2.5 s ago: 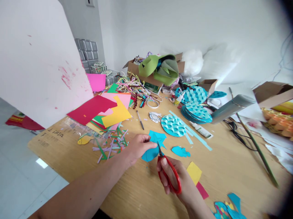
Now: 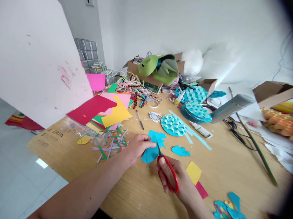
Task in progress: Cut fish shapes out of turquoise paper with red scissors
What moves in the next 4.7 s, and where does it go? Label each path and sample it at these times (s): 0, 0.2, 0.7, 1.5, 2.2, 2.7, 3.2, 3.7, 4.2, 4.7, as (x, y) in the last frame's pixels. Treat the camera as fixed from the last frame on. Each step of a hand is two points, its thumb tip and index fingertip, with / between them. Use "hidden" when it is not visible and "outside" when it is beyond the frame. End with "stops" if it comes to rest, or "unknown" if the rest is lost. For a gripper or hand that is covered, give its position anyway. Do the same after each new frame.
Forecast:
red-handled scissors: (165, 168) (165, 168) (167, 168) (172, 169) (169, 169) (167, 169) (168, 171) (169, 172) (168, 171) (166, 170)
turquoise paper piece with fish outline: (152, 151) (152, 151) (153, 151) (162, 150) (162, 147) (162, 149) (163, 151) (161, 151) (158, 150) (155, 150)
left hand: (159, 145)/(157, 145) (158, 145)/(156, 145) (157, 143)/(152, 143) (158, 141)/(153, 139) (154, 140)/(152, 138) (158, 140)/(152, 139) (160, 141)/(154, 141) (157, 142)/(152, 143) (154, 140)/(151, 143) (155, 139)/(152, 142)
right hand: (158, 157)/(157, 172) (158, 156)/(156, 172) (160, 156)/(156, 171) (173, 151)/(158, 167) (160, 159)/(157, 169) (155, 162)/(159, 175) (153, 163)/(161, 177) (152, 163)/(161, 175) (150, 165)/(159, 171) (150, 165)/(157, 168)

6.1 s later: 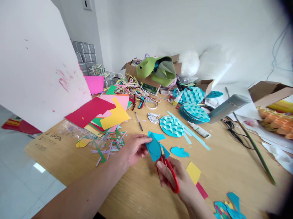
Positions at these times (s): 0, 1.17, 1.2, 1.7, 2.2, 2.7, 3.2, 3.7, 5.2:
red-handled scissors: (167, 169) (179, 162) (178, 163) (169, 171) (165, 169) (168, 172) (167, 171) (169, 175) (170, 174)
turquoise paper piece with fish outline: (154, 148) (158, 142) (158, 142) (156, 143) (160, 149) (161, 153) (163, 153) stops
left hand: (154, 138)/(150, 142) (153, 137)/(149, 137) (153, 137)/(149, 137) (151, 137)/(148, 138) (155, 140)/(151, 142) (158, 144)/(154, 146) (160, 145)/(153, 144) (161, 149)/(154, 150) (160, 148)/(153, 149)
right hand: (153, 165)/(160, 173) (173, 150)/(168, 158) (171, 151)/(167, 160) (161, 162)/(157, 174) (156, 167)/(156, 170) (159, 167)/(161, 174) (159, 164)/(155, 168) (163, 164)/(155, 173) (163, 161)/(159, 175)

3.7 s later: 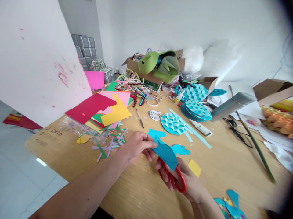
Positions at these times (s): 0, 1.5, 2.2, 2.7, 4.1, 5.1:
right hand: (165, 162)/(156, 170) (164, 158)/(159, 172) (163, 158)/(159, 172) (163, 157)/(159, 171) (163, 156)/(157, 169) (158, 158)/(155, 166)

